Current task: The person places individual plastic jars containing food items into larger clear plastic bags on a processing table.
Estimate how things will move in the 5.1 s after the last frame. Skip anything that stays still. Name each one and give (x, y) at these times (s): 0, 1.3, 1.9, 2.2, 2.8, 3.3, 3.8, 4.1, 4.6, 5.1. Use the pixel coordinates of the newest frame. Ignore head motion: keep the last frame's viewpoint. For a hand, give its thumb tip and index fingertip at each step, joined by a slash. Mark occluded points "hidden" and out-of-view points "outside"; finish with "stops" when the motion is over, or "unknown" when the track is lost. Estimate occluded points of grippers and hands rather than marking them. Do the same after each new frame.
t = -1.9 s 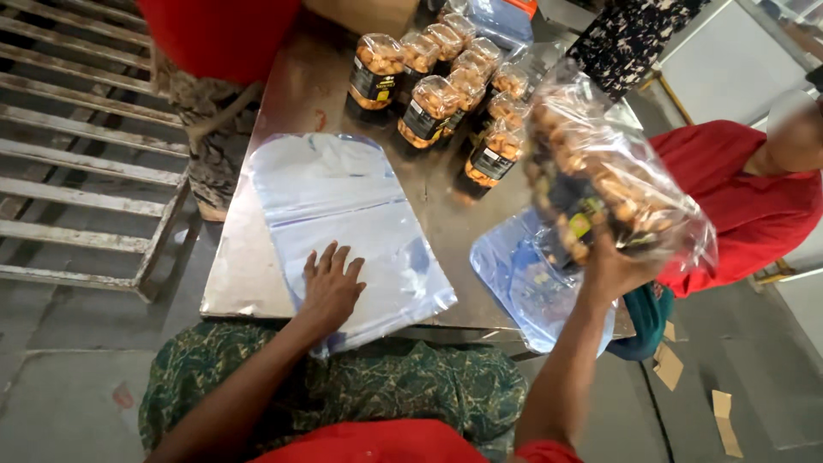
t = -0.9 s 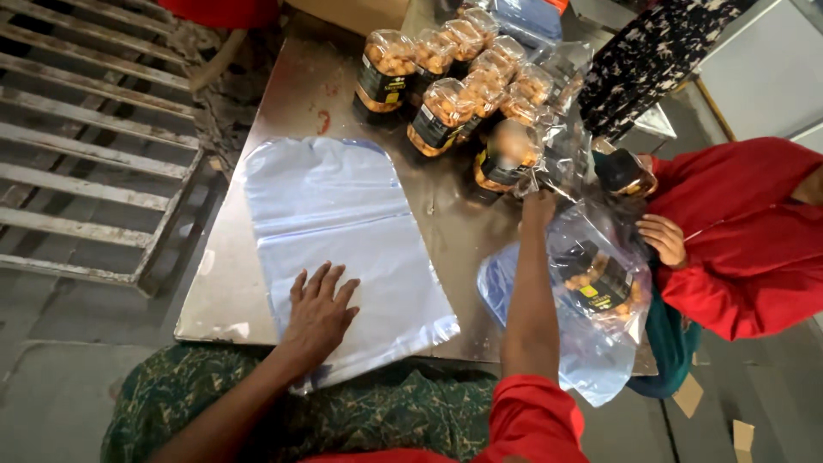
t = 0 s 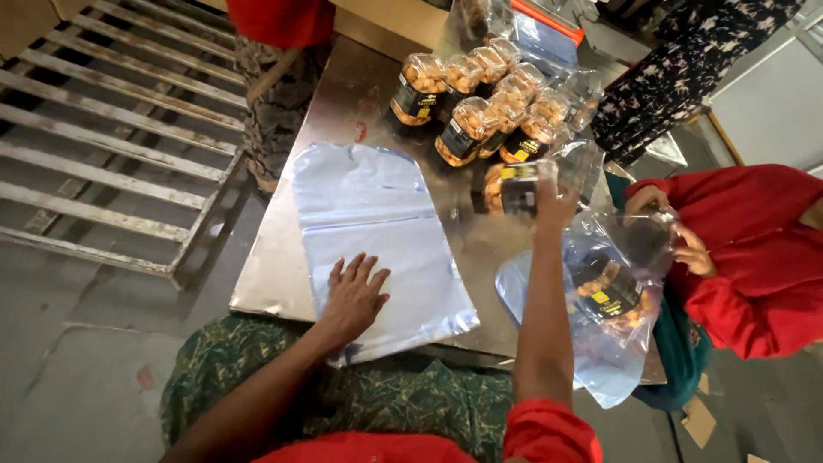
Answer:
snack jar with black lid: (512, 189) (413, 269) (415, 266) (418, 273) (423, 270) (415, 266) (420, 274) stops
left hand: (385, 297)/(386, 272) (403, 312)/(408, 230) (421, 306)/(401, 224) (416, 316)/(407, 226) (424, 314)/(411, 228) (424, 307)/(409, 233) (418, 314)/(417, 236) (423, 307)/(409, 235) (427, 304)/(405, 236) (431, 304)/(404, 240)
right hand: (534, 172)/(552, 173) (398, 304)/(406, 244) (397, 296)/(424, 235) (406, 312)/(403, 251) (415, 301)/(416, 250) (394, 284)/(416, 240) (408, 318)/(409, 253) (401, 307)/(411, 248) (396, 303)/(414, 243) (390, 298)/(414, 241)

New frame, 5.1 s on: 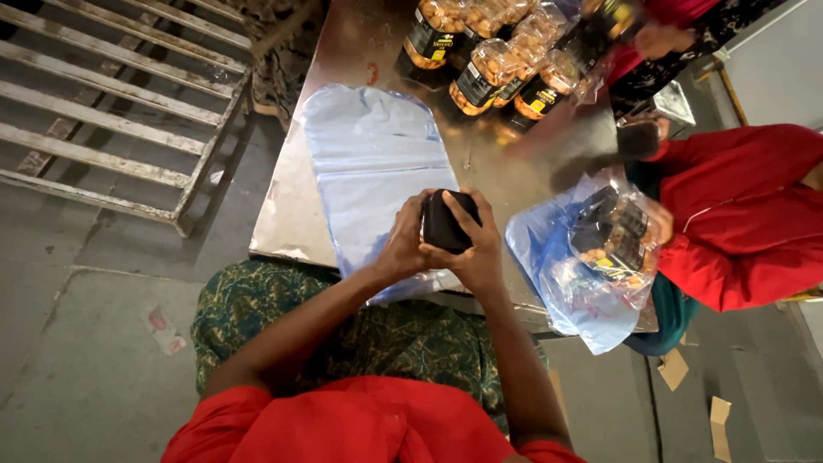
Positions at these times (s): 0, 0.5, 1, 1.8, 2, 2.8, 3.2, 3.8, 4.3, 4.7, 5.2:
snack jar with black lid: (447, 225) (450, 221) (454, 220) (455, 220) (455, 221) (447, 226) (478, 221) (471, 222) (478, 224) (449, 292) (440, 291)
left hand: (457, 257)/(432, 193) (448, 260)/(440, 179) (445, 261)/(438, 179) (447, 254)/(435, 182) (448, 261)/(438, 182) (390, 282)/(382, 267) (393, 268)/(381, 261) (392, 260)/(395, 258) (379, 269)/(382, 262) (370, 264)/(394, 215) (369, 270)/(394, 217)
right hand: (420, 249)/(446, 193) (529, 223)/(497, 195) (466, 248)/(488, 204) (428, 240)/(460, 196) (462, 233)/(476, 193) (420, 261)/(454, 213) (452, 243)/(491, 210) (442, 248)/(480, 214) (456, 244)/(507, 205) (439, 317)/(456, 254) (432, 300)/(449, 244)

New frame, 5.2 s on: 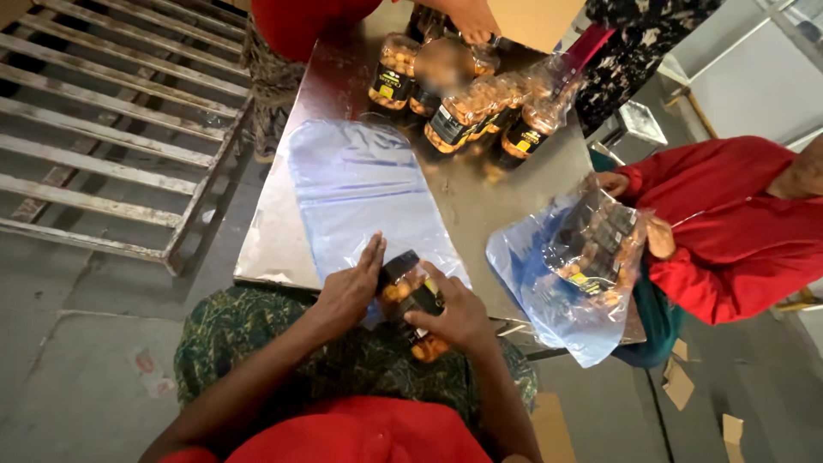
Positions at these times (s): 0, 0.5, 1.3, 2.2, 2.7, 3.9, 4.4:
snack jar with black lid: (417, 306) (407, 238) (373, 186) (354, 155) stops
snack jar with black lid: (530, 131) (530, 131) (530, 131) (530, 131) (530, 131) (478, 195) (526, 230)
left hand: (353, 295)/(375, 242) (373, 289)/(396, 261) (405, 327)/(433, 298) (389, 327)/(410, 297) (392, 339)/(406, 303) (383, 288)/(400, 280) (406, 291)/(416, 268)
right hand: (414, 320)/(428, 264) (425, 237)/(411, 231) (380, 179)/(401, 182) (351, 192)/(371, 171) (475, 298)/(480, 293) (473, 211)/(507, 177) (519, 247)/(528, 227)

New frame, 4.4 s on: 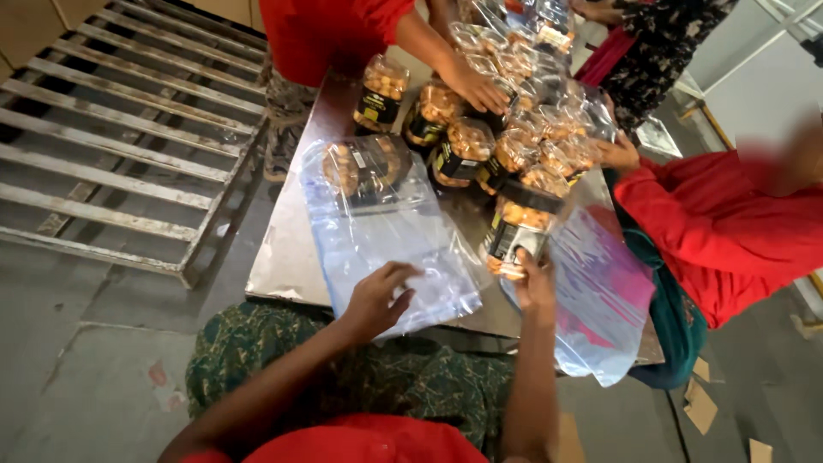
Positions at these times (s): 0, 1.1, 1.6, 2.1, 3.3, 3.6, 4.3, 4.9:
snack jar with black lid: (521, 229) (441, 249) (439, 244) (435, 252) (426, 258) (427, 258) (428, 251) (429, 251)
left hand: (410, 297)/(419, 275) (447, 289)/(426, 224) (444, 272)/(414, 223) (436, 292)/(430, 223) (427, 298)/(425, 230) (429, 298)/(423, 228) (435, 289)/(415, 224) (434, 288)/(413, 226)
right hand: (520, 253)/(528, 234) (432, 278)/(443, 224) (412, 255)/(454, 227) (437, 289)/(432, 233) (427, 301)/(424, 240) (422, 299)/(427, 238) (413, 284)/(432, 228) (408, 279)/(432, 225)

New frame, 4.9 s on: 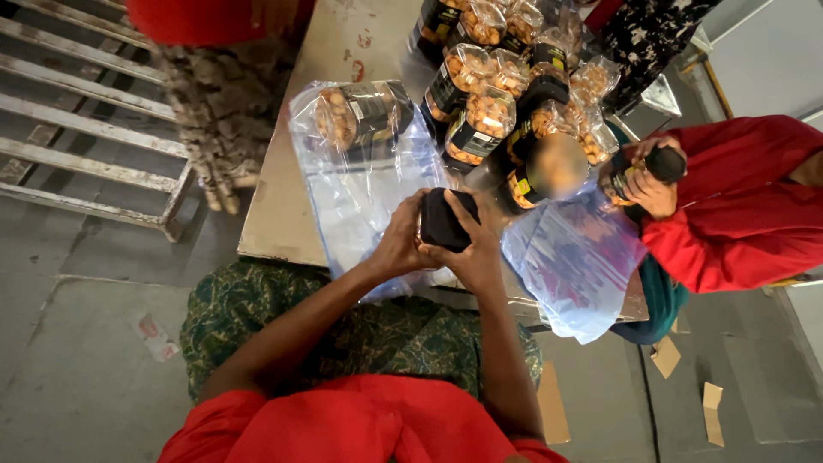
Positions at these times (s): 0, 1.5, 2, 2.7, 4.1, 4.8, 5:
snack jar with black lid: (446, 223) (455, 225) (451, 225) (447, 227) (476, 279) (416, 193) (410, 193)
clear bluish plastic bag: (373, 189) (373, 189) (373, 189) (373, 189) (392, 205) (392, 200) (388, 199)
left hand: (442, 257)/(424, 190) (443, 262)/(429, 188) (441, 264)/(433, 184) (428, 263)/(424, 190) (422, 277)/(447, 238) (430, 290)/(448, 260) (426, 294)/(450, 258)
right hand: (419, 250)/(447, 193) (429, 245)/(459, 201) (519, 231)/(503, 208) (475, 244)/(500, 213) (472, 270)/(477, 248) (445, 185)/(449, 168) (437, 196)/(450, 174)

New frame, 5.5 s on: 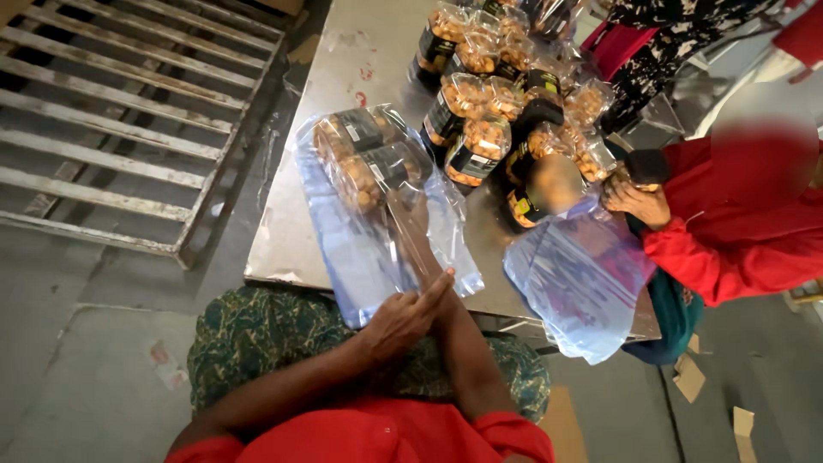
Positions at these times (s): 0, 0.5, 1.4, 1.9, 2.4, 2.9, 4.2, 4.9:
snack jar with black lid: (478, 150) (478, 150) (503, 186) (450, 225) (434, 236) (431, 228) (434, 247) (431, 247)
left hand: (422, 311)/(443, 281) (424, 315)/(446, 284) (448, 335)/(465, 333) (467, 263)/(420, 186) (439, 277)/(421, 201) (443, 263)/(415, 202) (433, 284)/(433, 213) (432, 285)/(430, 212)
right hand: (391, 197)/(403, 188) (501, 253)/(521, 241) (502, 196)/(530, 156) (464, 260)/(463, 246) (460, 247)/(469, 210) (413, 246)/(427, 202) (448, 285)/(429, 218) (443, 285)/(438, 209)

